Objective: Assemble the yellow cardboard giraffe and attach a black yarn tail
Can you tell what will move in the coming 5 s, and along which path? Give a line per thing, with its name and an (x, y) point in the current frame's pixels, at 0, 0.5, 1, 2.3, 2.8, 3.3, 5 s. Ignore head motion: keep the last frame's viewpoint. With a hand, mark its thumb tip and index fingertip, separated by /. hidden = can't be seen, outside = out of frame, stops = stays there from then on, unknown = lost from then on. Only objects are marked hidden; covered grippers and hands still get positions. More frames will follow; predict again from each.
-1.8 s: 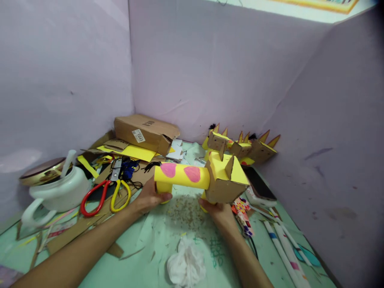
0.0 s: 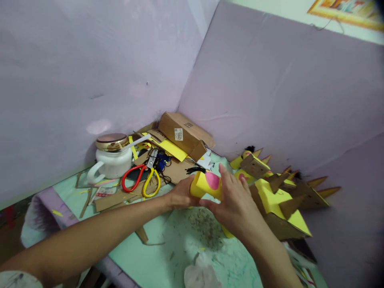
yellow cardboard giraffe with pink spots and black yarn tail: (245, 194) (244, 195) (244, 196) (235, 196) (237, 194) (238, 196) (231, 194)
left hand: (210, 205)/(212, 184) (209, 204)/(209, 184) (207, 202)/(207, 185) (206, 198)/(203, 181) (206, 201)/(202, 188) (206, 201)/(202, 189) (202, 205)/(200, 187)
right hand: (206, 196)/(217, 164) (209, 188)/(217, 165) (210, 187)/(216, 166) (274, 245)/(304, 242) (242, 208)/(229, 172) (252, 209)/(232, 185) (241, 233)/(247, 215)

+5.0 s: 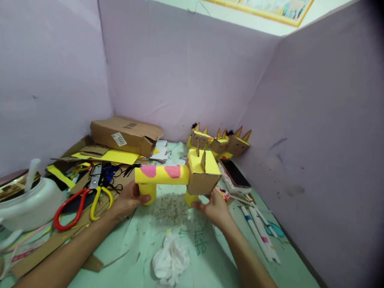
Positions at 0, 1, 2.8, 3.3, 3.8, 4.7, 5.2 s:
right hand: (194, 201)/(197, 184) (191, 210)/(192, 190) unknown

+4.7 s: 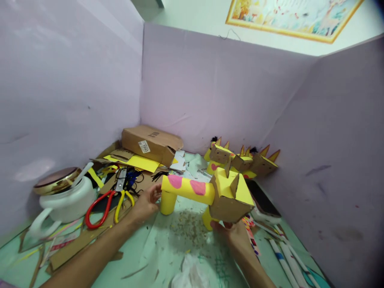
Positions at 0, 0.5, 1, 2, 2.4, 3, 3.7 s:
yellow cardboard giraffe with pink spots and black yarn tail: (203, 191) (205, 190) (194, 173) (194, 181) (195, 183) (192, 177) (195, 181)
left hand: (162, 207)/(169, 188) (169, 211)/(172, 196) (171, 209)/(170, 194) (184, 222)/(179, 209) (192, 231)/(189, 210) (186, 223)/(184, 211) (173, 204)/(168, 190)
right hand: (213, 221)/(214, 210) (211, 219)/(210, 215) (199, 188)/(197, 178) (196, 186)/(199, 174) (193, 184)/(193, 176) (198, 183)/(198, 170) (202, 205)/(204, 198)

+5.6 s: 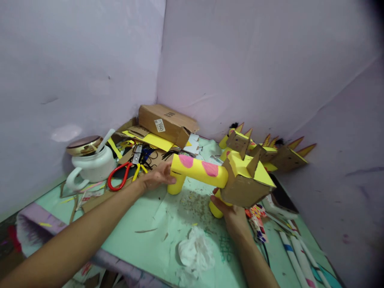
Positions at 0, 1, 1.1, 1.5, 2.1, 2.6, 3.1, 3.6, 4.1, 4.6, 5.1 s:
left hand: (180, 185)/(186, 171) (189, 186)/(185, 180) (189, 186)/(185, 180) (187, 188)/(186, 180) (183, 192)/(186, 179) (192, 185)/(188, 180) (190, 180)/(185, 170) (189, 178)/(183, 169) (191, 182)/(185, 172) (189, 190)/(186, 178) (185, 193)/(184, 178)
right hand: (213, 197)/(215, 192) (212, 196)/(215, 190) (212, 197)/(215, 191) (210, 198)/(213, 193) (214, 203)/(215, 197) (216, 193)/(219, 188) (216, 192)/(222, 185) (216, 192)/(222, 184) (215, 193)/(220, 188) (215, 203)/(219, 197) (222, 211)/(226, 197)

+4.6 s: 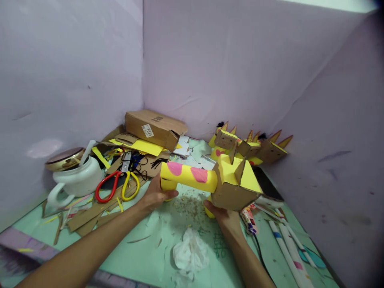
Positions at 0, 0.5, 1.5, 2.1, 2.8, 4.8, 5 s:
yellow cardboard giraffe with pink spots and black yarn tail: (206, 178) (204, 179) (201, 167) (194, 169) (195, 168) hidden (207, 175)
left hand: (179, 192)/(176, 180) (176, 195)/(174, 181) (174, 187)/(172, 175) (186, 204)/(182, 193) (161, 191)/(160, 173) (179, 214)/(190, 194) (177, 204)/(186, 190)
right hand: (206, 202)/(210, 196) (213, 209)/(216, 195) (209, 193)/(210, 189) (199, 171)/(197, 161) (228, 192)/(230, 186) unknown

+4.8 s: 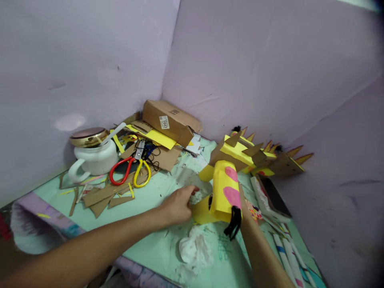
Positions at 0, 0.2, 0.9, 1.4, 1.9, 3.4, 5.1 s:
small black craft knife: (225, 191) (225, 191) (225, 191) (225, 191) (225, 191) (225, 191) (240, 190)
left hand: (188, 209)/(200, 192) (187, 199)/(197, 188) (225, 228)/(217, 225) (235, 230)/(223, 227) (249, 236)/(235, 235) (183, 181)/(179, 180) unknown

